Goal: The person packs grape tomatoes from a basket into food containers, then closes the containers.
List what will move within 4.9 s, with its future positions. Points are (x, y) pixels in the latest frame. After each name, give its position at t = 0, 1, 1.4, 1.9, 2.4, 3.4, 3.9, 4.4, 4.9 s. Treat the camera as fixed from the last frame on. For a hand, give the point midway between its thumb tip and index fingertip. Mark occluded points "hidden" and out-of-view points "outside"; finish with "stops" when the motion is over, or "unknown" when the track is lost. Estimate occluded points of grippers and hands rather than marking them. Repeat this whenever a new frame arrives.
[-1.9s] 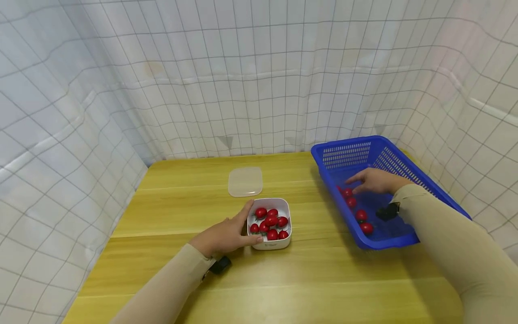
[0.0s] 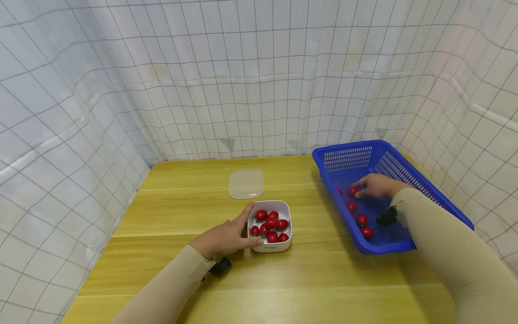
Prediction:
red grape tomato: (353, 191) (353, 191) (352, 191) (353, 190) (350, 171) (283, 201) (278, 210) (277, 236) (277, 236)
right hand: (346, 193) (345, 193) (345, 193) (345, 193) (340, 174) (273, 205) (268, 212) (266, 216) (319, 180)

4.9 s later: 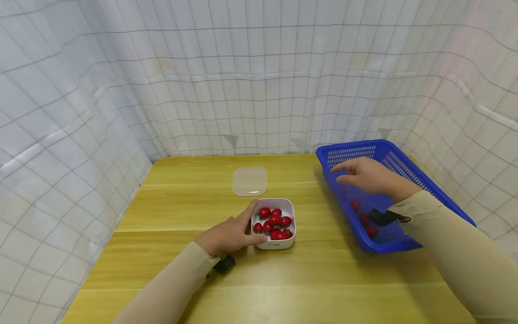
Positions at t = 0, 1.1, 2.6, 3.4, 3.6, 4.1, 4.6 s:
red grape tomato: (355, 205) (355, 205) (355, 195) stops
right hand: (324, 179) (347, 205) (349, 197) stops

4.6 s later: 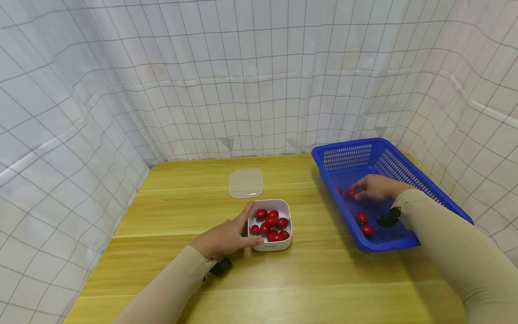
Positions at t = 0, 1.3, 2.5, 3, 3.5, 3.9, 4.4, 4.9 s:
red grape tomato: (351, 193) (293, 190) (267, 226) stops
right hand: (344, 195) (283, 191) (270, 206) (320, 170) (330, 187) (329, 191) (330, 190) (334, 189)

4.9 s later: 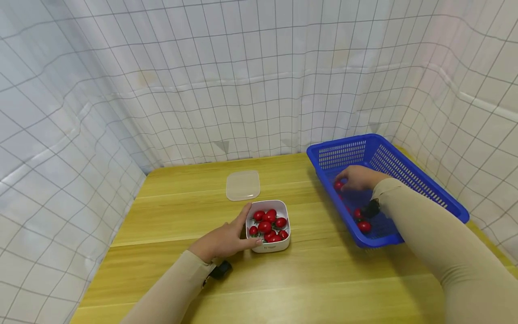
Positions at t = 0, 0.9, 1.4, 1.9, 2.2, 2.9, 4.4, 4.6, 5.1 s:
red grape tomato: (338, 185) (338, 185) (338, 185) (338, 186) (338, 185) (338, 185) (279, 196) (276, 201) (276, 226)
right hand: (330, 187) (330, 187) (330, 187) (330, 187) (330, 186) (329, 187) (266, 199) (263, 206) (259, 210)

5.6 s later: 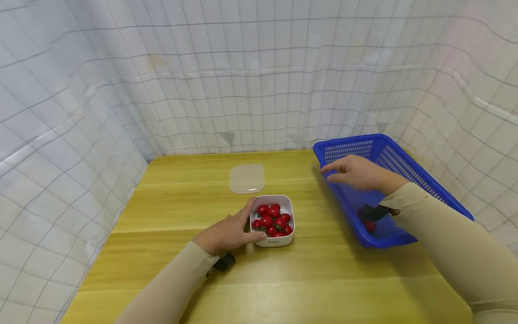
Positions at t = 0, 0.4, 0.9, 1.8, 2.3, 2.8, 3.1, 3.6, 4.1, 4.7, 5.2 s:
red grape tomato: (362, 213) (362, 213) (362, 213) (362, 209) (359, 203) (357, 199) (359, 198) (358, 197) (359, 198) (359, 197) (350, 173)
right hand: (314, 177) (347, 194) (355, 209) (353, 210) (352, 205) (347, 203) (349, 201) (349, 200) (349, 201) (349, 200) (337, 177)

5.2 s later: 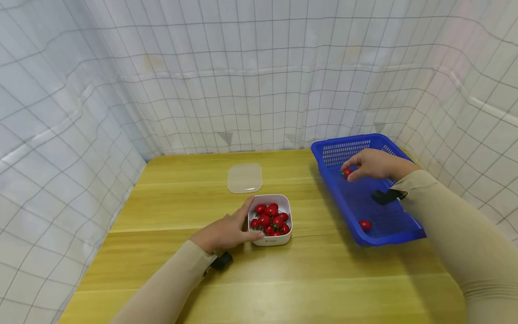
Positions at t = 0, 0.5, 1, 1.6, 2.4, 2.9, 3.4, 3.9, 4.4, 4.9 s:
red grape tomato: (347, 173) (307, 179) (287, 191) (282, 194) (283, 207) stops
right hand: (334, 177) (295, 184) (275, 196) (271, 199) (276, 193) (341, 192) (352, 210) (336, 196) stops

